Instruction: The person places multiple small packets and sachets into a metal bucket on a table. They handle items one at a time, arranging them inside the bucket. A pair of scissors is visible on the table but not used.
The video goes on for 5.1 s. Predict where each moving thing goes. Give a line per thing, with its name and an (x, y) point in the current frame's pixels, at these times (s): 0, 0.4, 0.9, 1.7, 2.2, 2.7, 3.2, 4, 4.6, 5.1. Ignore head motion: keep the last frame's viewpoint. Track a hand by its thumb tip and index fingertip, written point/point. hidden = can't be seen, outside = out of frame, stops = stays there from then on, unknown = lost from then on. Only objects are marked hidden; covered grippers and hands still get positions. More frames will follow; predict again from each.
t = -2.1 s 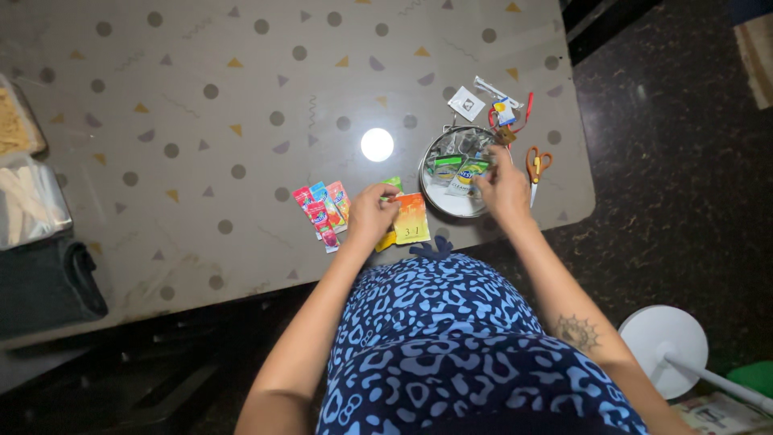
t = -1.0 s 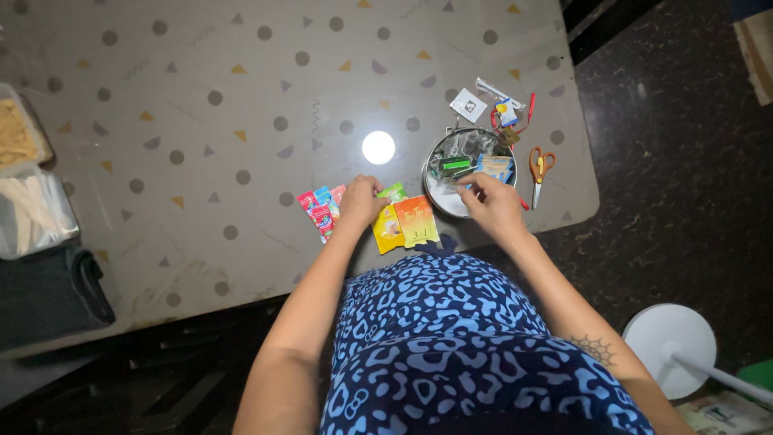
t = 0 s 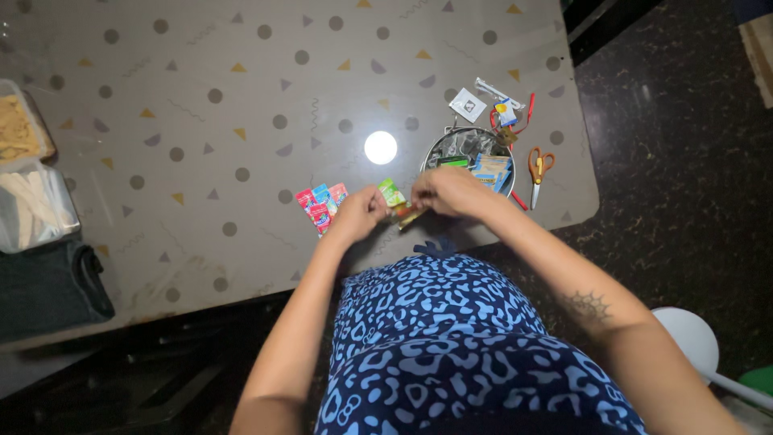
orange and cream sachet: (411, 215) (404, 202) (419, 189) (419, 141) (378, 152) (377, 161) hidden hidden hidden hidden
yellow sachet: (399, 216) (388, 191) (400, 178) (382, 200) (402, 171) (390, 177) (404, 179) (413, 167) (411, 171) hidden
bunch of colorful stick packets: (321, 204) (321, 204) (321, 204) (321, 204) (321, 204) (321, 204) (321, 204) (321, 204) (321, 204) (299, 222)
green and white iced tea sachet: (454, 163) (454, 163) (454, 163) (454, 163) (454, 163) (454, 163) (444, 169) (439, 170) (437, 171) (441, 178)
blue and tan sachets: (493, 172) (493, 172) (493, 172) (493, 172) (493, 172) (493, 172) hidden hidden (463, 180) (481, 177)
left hand: (386, 211)/(380, 208) (398, 196)/(392, 177) (403, 184)/(397, 164) (359, 191)/(360, 182) (378, 167)/(375, 158) (382, 176)/(372, 172) (394, 180)/(386, 182) (413, 175)/(401, 160) (416, 180)/(398, 172) (341, 202)/(311, 196)
right hand: (423, 205)/(418, 199) (404, 190)/(405, 178) (426, 191)/(423, 169) (430, 136)/(438, 138) (419, 186)/(398, 158) (433, 171)/(423, 127) (447, 176)/(441, 163) (441, 166)/(434, 157) (447, 164)/(439, 132) (406, 185)/(404, 168)

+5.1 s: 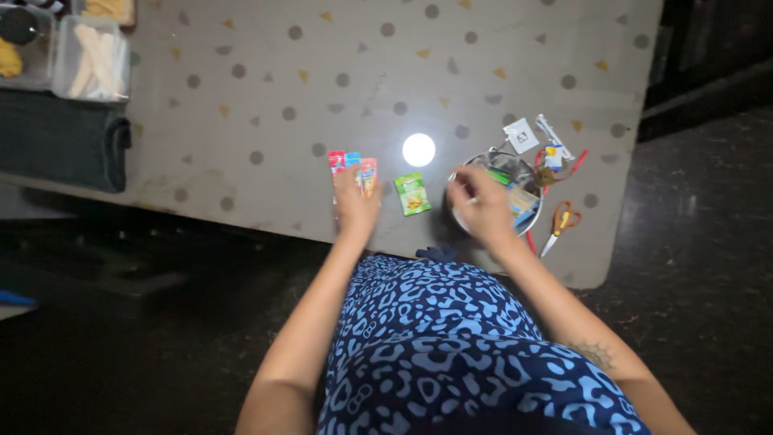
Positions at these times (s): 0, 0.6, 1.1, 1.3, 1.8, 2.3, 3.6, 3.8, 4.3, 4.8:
small green sachet: (412, 193) (397, 194) (510, 231) (508, 227) (494, 226) stops
bunch of colorful stick packets: (354, 173) (361, 183) (381, 179) (384, 180) (360, 183) (351, 184) (364, 196) (366, 196) (369, 195) (382, 193)
left hand: (381, 179)/(357, 162) (376, 194)/(356, 170) (392, 200)/(368, 166) (390, 197)/(364, 165) (365, 236)/(342, 192) (355, 217)/(346, 188) (372, 209)/(370, 198) (375, 212)/(369, 198) (374, 211)/(367, 192) (388, 211)/(389, 203)
right hand: (449, 189)/(455, 173) (406, 200)/(414, 184) (523, 241)/(526, 235) (522, 234)/(530, 226) (393, 208)/(403, 194) (358, 183)/(382, 169) (380, 208)/(385, 213) (382, 207)/(384, 208) (377, 201)/(378, 204) (393, 201)/(392, 192)

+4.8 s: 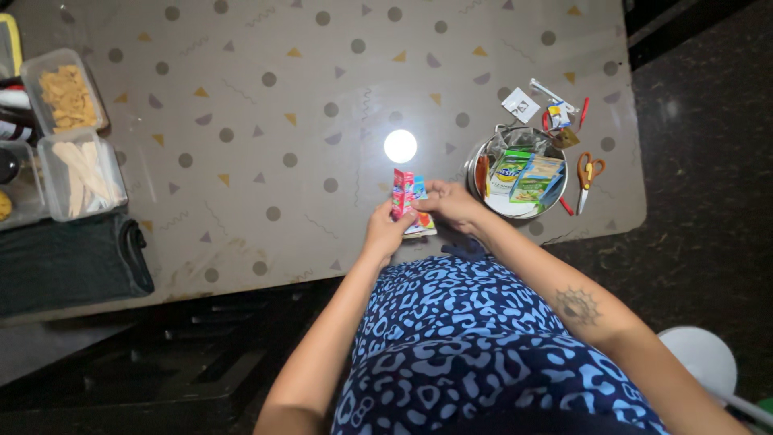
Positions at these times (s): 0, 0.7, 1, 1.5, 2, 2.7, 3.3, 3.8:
bunch of colorful stick packets: (411, 201) (599, 180) (586, 162) (566, 159) stops
orange-handled scissors: (586, 178) (586, 178) (586, 178) (586, 178) (586, 178) (589, 162) (614, 145) (519, 177)
left hand: (415, 213)/(412, 205) (522, 197)/(516, 184) (521, 183)/(516, 173) (509, 174)/(504, 159) (512, 167)/(505, 156) (512, 176)/(510, 145) (489, 171)/(485, 146) (485, 174)/(480, 153)
right hand: (416, 202)/(411, 193) (554, 194)/(555, 183) (540, 178)/(541, 165) (519, 177)/(522, 162) (538, 174)/(540, 167) (588, 173)/(615, 159) (605, 170)/(613, 155) (540, 183)/(546, 177)

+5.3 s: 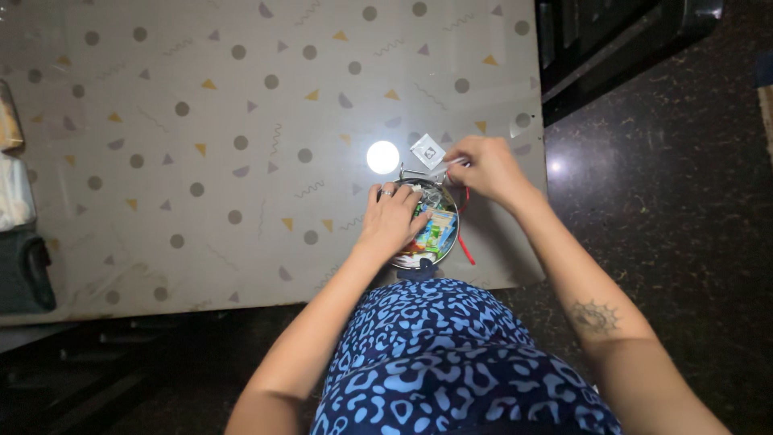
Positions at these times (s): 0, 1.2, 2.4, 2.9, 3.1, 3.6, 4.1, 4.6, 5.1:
white square packet: (428, 151) (428, 151) (491, 83) (352, 177) (327, 196) (327, 204) (326, 215) stops
small blue and yellow packet: hidden (461, 137) (517, 90) (357, 177) (322, 202) (317, 215) (309, 235) stops
red ribbon: (464, 237) (464, 237) (473, 128) (267, 210) (246, 210) (280, 227) (312, 218) (317, 227) (315, 217)
left hand: (428, 215)/(419, 196) (392, 202)/(389, 187) (440, 150)/(455, 161) (280, 214)/(289, 215) (270, 223)/(279, 220) (298, 237)/(303, 237) (290, 246)/(284, 235) (360, 263)/(336, 197) (329, 215)/(335, 217)
right hand: (454, 172)/(451, 158) (459, 149)/(469, 142) (485, 88)/(476, 82) (348, 183)/(346, 184) (326, 204)/(328, 204) (321, 206)/(312, 213) (355, 207)/(348, 218) (356, 223)/(361, 238) (365, 209)/(367, 223)

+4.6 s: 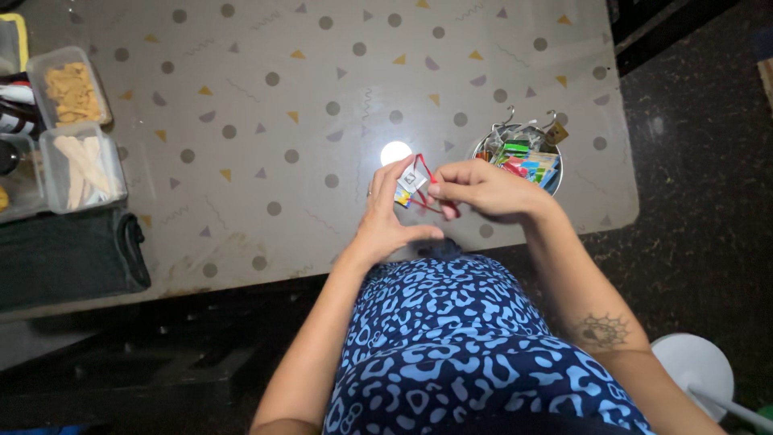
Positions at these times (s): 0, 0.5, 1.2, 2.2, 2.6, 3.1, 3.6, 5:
red ribbon: (425, 184) (409, 177) (395, 198) (408, 191) (408, 204) (409, 192) (410, 189) (439, 172)
left hand: (435, 231)/(408, 164) (395, 186)/(400, 187) (379, 189)/(390, 181) (400, 201)/(406, 198) (404, 206)/(407, 196) (396, 187)/(413, 185) (396, 190)/(409, 193) (387, 199)/(390, 199)
right hand: (433, 189)/(437, 206) (434, 178)/(434, 192) (409, 221)/(407, 224) (416, 193)/(415, 202) (419, 207)/(422, 217) (421, 205)/(414, 209) (430, 182)/(429, 176) (466, 165)/(462, 162)

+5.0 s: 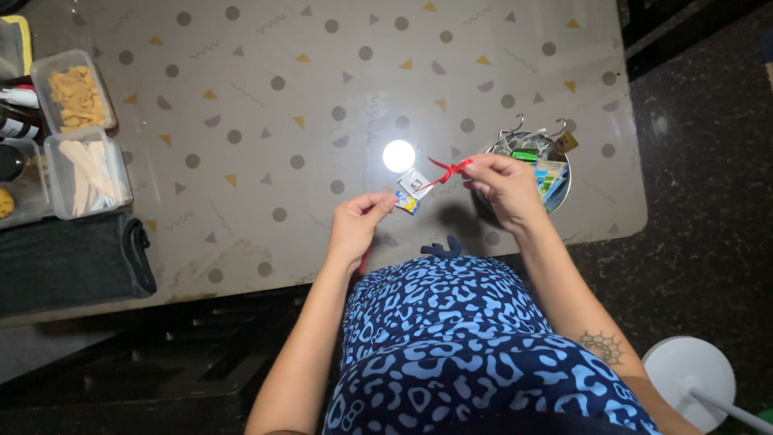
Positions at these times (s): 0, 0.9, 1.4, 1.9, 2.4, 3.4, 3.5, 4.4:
red ribbon: (444, 174) (419, 192) (432, 197) (417, 190) (423, 205) (421, 202) (421, 200) (428, 191)
left hand: (392, 201)/(395, 201) (404, 192)/(418, 196) (423, 205)/(430, 205) (416, 200)/(427, 212) (417, 204)/(430, 214) (412, 198)/(420, 203) (413, 198)/(420, 203) (396, 197)/(401, 198)
right hand: (471, 168)/(467, 165) (442, 198)/(437, 196) (437, 198)/(433, 197) (437, 206)/(433, 174) (431, 208)/(418, 204) (431, 203)/(431, 196) (428, 211)/(427, 202) (450, 188)/(449, 186)

